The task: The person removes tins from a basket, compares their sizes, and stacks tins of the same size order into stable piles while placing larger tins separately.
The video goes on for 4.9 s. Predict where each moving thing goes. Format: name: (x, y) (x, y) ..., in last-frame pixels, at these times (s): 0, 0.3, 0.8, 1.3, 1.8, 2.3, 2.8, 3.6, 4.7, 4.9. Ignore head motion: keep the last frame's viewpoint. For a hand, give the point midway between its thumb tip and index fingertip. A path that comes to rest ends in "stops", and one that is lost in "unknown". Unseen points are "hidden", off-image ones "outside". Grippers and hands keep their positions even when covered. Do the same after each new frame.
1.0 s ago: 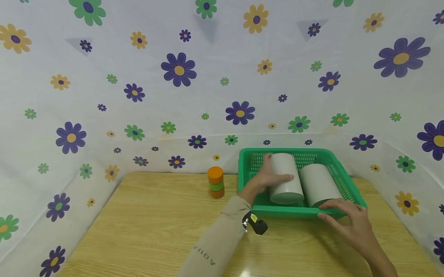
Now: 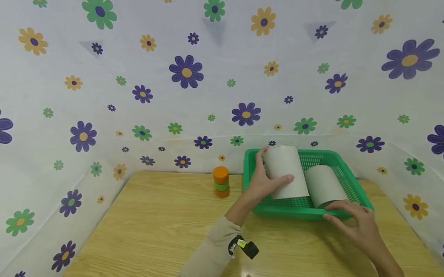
large white tin: (285, 172) (280, 171) (266, 172) (245, 175) (226, 173) (210, 166) (197, 163) (185, 165) (189, 178) (190, 179)
left hand: (278, 158) (271, 158) (254, 161) (233, 164) (215, 163) (200, 159) (187, 157) (178, 159) (187, 170) (188, 171)

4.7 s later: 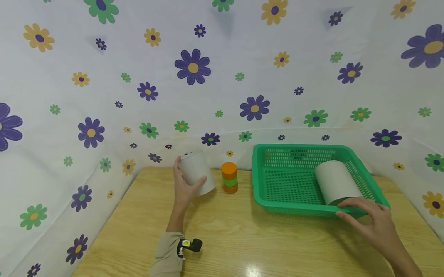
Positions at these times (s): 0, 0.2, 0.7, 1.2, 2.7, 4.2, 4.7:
left hand: (194, 165) (196, 166) (198, 168) (199, 170) (197, 162) (237, 170) (250, 173)

